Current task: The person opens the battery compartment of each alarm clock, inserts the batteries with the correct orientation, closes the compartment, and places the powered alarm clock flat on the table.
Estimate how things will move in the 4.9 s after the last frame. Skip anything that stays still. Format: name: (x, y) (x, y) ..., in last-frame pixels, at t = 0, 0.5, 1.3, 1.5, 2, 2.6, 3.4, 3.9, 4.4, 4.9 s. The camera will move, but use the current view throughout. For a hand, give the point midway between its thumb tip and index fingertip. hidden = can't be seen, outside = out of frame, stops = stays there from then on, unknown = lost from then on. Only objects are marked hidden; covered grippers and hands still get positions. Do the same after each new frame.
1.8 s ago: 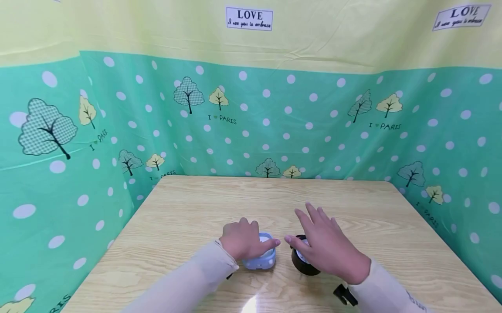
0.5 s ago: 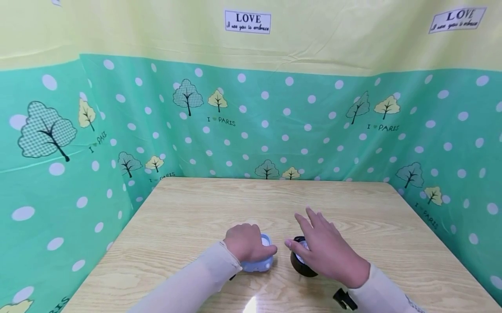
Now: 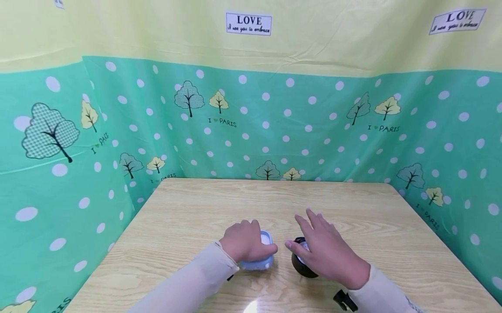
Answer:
light blue square alarm clock: (259, 254) (261, 251) (261, 251) (261, 250) (262, 253) (262, 257) (261, 262) (258, 263) stops
left hand: (261, 244) (261, 238) (261, 240) (260, 240) (258, 247) (256, 255) (255, 263) (255, 264) (253, 265) (252, 268)

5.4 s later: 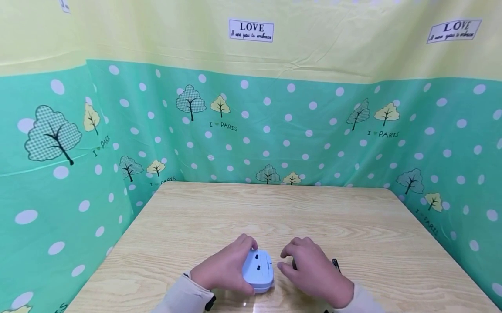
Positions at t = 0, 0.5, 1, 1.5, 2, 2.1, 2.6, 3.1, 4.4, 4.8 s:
right hand: (277, 264) (271, 271) (266, 273) (266, 274) (264, 274) (264, 274) stops

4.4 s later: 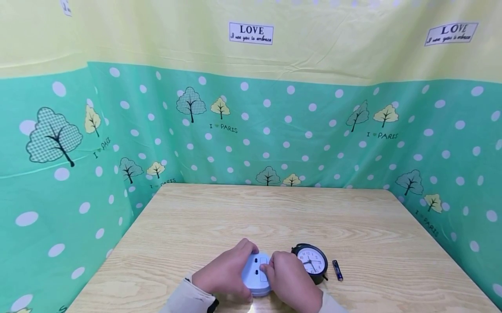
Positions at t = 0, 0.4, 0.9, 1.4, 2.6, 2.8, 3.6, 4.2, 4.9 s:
light blue battery cover: (264, 271) (263, 272) (263, 272) (263, 272) (266, 272) (267, 272) (270, 273) (275, 273) (277, 274)
right hand: (263, 274) (264, 272) (264, 271) (264, 271) (267, 269) (268, 269) (270, 270) (274, 271) (277, 273)

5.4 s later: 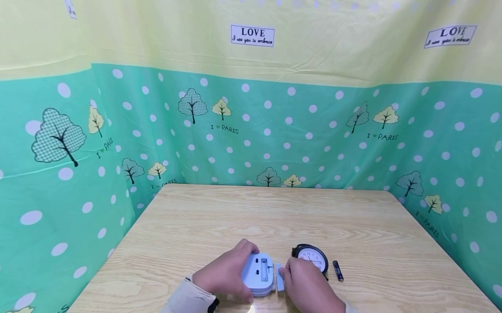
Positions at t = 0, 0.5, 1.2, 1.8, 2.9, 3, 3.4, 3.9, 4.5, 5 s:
light blue battery cover: (280, 278) (281, 284) (281, 291) (281, 295) (281, 297) (281, 297) (281, 297) (282, 298) (281, 303) (281, 303)
right hand: (280, 277) (281, 282) (282, 289) (281, 295) (282, 300) (283, 299) (282, 298) (282, 295) (275, 287) (269, 280)

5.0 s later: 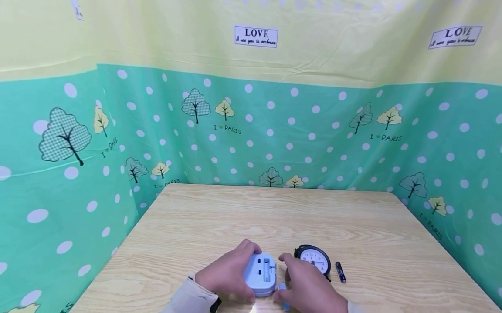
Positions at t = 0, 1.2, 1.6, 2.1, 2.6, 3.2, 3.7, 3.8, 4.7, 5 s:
left hand: (256, 280) (256, 280) (256, 279) (257, 279) (251, 274) (235, 269) (227, 272) (226, 272) (217, 272) (216, 273)
right hand: (272, 280) (260, 277) stops

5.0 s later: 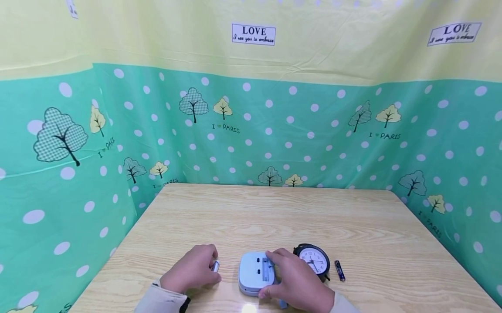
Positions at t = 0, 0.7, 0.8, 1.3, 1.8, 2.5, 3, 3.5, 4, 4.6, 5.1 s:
white battery: (216, 267) (217, 265) (218, 265) (221, 263) (225, 259) (231, 253) (237, 253) (245, 256) (248, 254) (249, 242) (255, 246)
left hand: (215, 272) (211, 274) (211, 274) (219, 270) (222, 265) (227, 252) (234, 253) (241, 260) (240, 260) (246, 240) (252, 243)

